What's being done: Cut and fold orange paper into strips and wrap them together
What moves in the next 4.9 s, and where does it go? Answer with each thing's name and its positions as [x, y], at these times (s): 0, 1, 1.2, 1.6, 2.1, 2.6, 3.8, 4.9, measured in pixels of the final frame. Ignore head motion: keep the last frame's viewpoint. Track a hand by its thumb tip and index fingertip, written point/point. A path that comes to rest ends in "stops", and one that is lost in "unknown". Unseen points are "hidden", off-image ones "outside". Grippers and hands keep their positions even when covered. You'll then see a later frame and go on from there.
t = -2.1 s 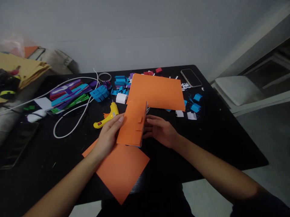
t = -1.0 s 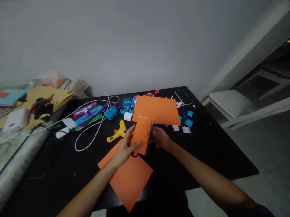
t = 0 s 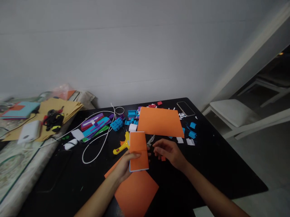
orange-wrapped bundle of folded paper: [138, 151] [142, 181] [141, 180] [87, 133] [94, 124] stops
yellow glue gun: [123, 145] [123, 145] [123, 145] [123, 145] [123, 145] [126, 144] [119, 140] [118, 140]
left hand: [142, 156]/[145, 149] [133, 185]/[135, 187] [132, 184]/[133, 189] [75, 145]/[77, 145] [90, 135]/[90, 132] [120, 152]/[116, 163] [111, 146]/[111, 144] [113, 146]/[115, 141]
right hand: [155, 148]/[153, 147] [149, 166]/[152, 163] [149, 165]/[151, 162] [160, 154]/[160, 153] [165, 156]/[165, 156] [157, 167]/[161, 166] [165, 159]/[163, 159] [164, 158]/[164, 160]

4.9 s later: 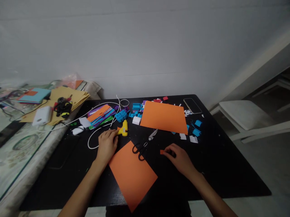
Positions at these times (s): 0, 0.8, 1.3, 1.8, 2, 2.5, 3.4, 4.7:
stack of paper sheets with orange top: [164, 117] [164, 117] [164, 117] [164, 117] [164, 117] [164, 117] [164, 115] [163, 110]
white folded paper pieces: [136, 121] [136, 121] [139, 120] [137, 120] [137, 128] [139, 121] [138, 119] [138, 119]
left hand: [117, 136]/[119, 131] [116, 132]/[120, 130] [141, 121]/[136, 117] [140, 121]/[137, 120] [139, 124]/[140, 125] [144, 123]/[145, 118] [153, 206]/[134, 210] [143, 199]/[127, 204]
right hand: [165, 152]/[165, 154] [164, 152]/[164, 154] [164, 152]/[164, 153] [163, 152]/[164, 152] [164, 151]/[164, 151] [166, 150]/[164, 151] [165, 129]/[163, 123] [176, 120]/[170, 120]

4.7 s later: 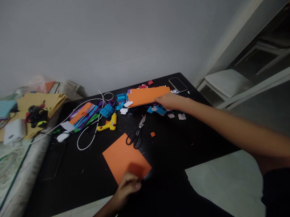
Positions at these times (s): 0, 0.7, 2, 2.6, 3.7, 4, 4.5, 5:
stack of paper sheets with orange top: [149, 96] [148, 93] [147, 84] [149, 80] [147, 77] stops
pink and blue paper pieces: [156, 109] [156, 108] [142, 117] [128, 109] stops
left hand: [140, 183]/[128, 190] [164, 121]/[167, 111] [139, 112]/[140, 119] [129, 107]/[130, 105] [155, 103]/[154, 97] [153, 103]/[152, 97] [155, 105]/[155, 99] [154, 103]/[158, 97]
right hand: [163, 103]/[157, 104] [166, 97]/[161, 97] [165, 86]/[161, 86] [166, 82]/[163, 83] [164, 77]/[161, 79] stops

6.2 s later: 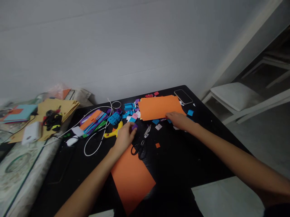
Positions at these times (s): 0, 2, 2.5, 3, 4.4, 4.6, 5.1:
single orange paper sheet: [132, 178] [132, 178] [132, 178] [130, 172] [129, 170] [128, 164] [136, 143]
right hand: [174, 119]/[166, 119] outside/[133, 213] outside/[135, 214] [156, 190]/[150, 185] [160, 142]/[159, 138] [155, 140]/[152, 133] [145, 126]/[146, 115]

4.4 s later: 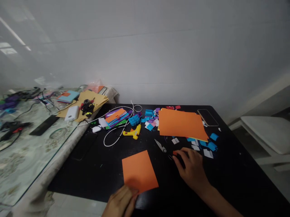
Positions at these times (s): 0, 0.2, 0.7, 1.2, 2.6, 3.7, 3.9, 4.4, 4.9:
single orange paper sheet: [140, 173] [143, 166] [159, 147] [165, 142] [147, 151] [146, 156] [147, 155] [147, 156] [144, 158]
left hand: [133, 197]/[140, 194] [127, 182]/[134, 178] [150, 147]/[150, 140] [146, 138]/[159, 134] [163, 137]/[159, 128] [163, 139]/[162, 135] [162, 139]/[162, 135] [162, 140]/[161, 134] [165, 140]/[157, 132]
right hand: [176, 156]/[175, 152] [175, 152]/[175, 144] [172, 135]/[177, 125] [179, 123]/[181, 125] [165, 127]/[164, 120] [163, 137]/[164, 132] [163, 138]/[164, 133] [163, 138]/[164, 133] [160, 139]/[162, 134]

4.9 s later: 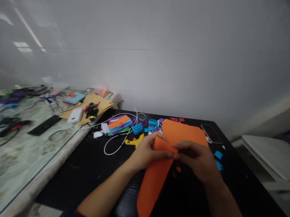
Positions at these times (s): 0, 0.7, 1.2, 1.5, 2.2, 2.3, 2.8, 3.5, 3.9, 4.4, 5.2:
single orange paper sheet: [155, 175] [158, 171] [159, 171] [158, 171] [158, 170] [158, 170] [158, 171] [160, 177] [161, 172] [161, 172] [163, 133]
left hand: [179, 158]/[168, 147] [176, 151]/[165, 139] [174, 154]/[164, 140] [174, 154]/[164, 141] [171, 148]/[166, 149] [171, 148]/[165, 149] [170, 150]/[162, 152] [169, 154]/[165, 155] [171, 148]/[167, 151] [161, 136]/[159, 142] [149, 133]/[144, 133]
right hand: [173, 156]/[174, 150] [172, 153]/[171, 145] [172, 155]/[174, 147] [172, 156]/[173, 148] [172, 155]/[174, 147] [173, 155]/[174, 147] [173, 154]/[173, 149] [173, 158]/[173, 153] [175, 148]/[174, 151] [176, 143]/[175, 146] [190, 134]/[190, 136]

